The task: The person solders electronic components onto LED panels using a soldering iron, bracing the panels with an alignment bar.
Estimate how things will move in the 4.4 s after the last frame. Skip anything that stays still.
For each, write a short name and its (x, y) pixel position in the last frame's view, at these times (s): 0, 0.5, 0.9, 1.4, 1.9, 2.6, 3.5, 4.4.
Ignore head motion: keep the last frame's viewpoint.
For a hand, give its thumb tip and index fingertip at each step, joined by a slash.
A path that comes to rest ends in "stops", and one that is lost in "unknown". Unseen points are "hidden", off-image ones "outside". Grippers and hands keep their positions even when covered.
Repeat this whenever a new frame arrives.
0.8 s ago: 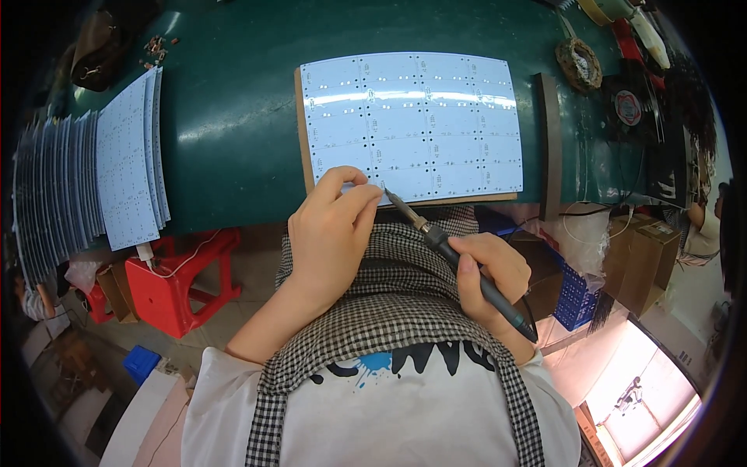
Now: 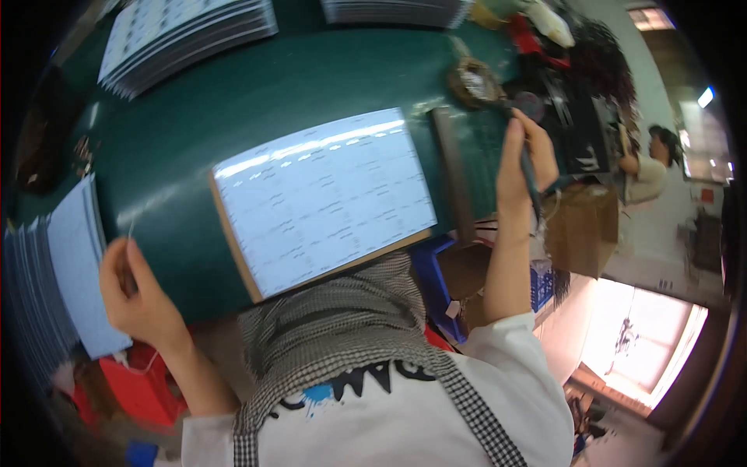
soldering iron: (528, 169) (322, 199) (314, 201) (318, 218) (323, 233) (332, 250) (344, 280) (347, 300)
thin solder wire: (128, 237) (217, 191) (220, 192) (225, 196) (229, 216) (231, 230) (242, 254) (251, 269)
left hand: (132, 244)/(132, 241) (225, 187)/(220, 184) (226, 188)/(221, 186) (232, 192)/(229, 189) (235, 213)/(233, 211) (240, 227)/(235, 224) (248, 256)/(243, 250) (258, 267)/(254, 261)
right hand: (517, 122)/(517, 111) (314, 189)/(306, 178) (306, 193)/(300, 182) (310, 208)/(303, 196) (319, 223)/(312, 212) (333, 243)/(325, 234) (346, 275)/(337, 264) (345, 293)/(339, 281)

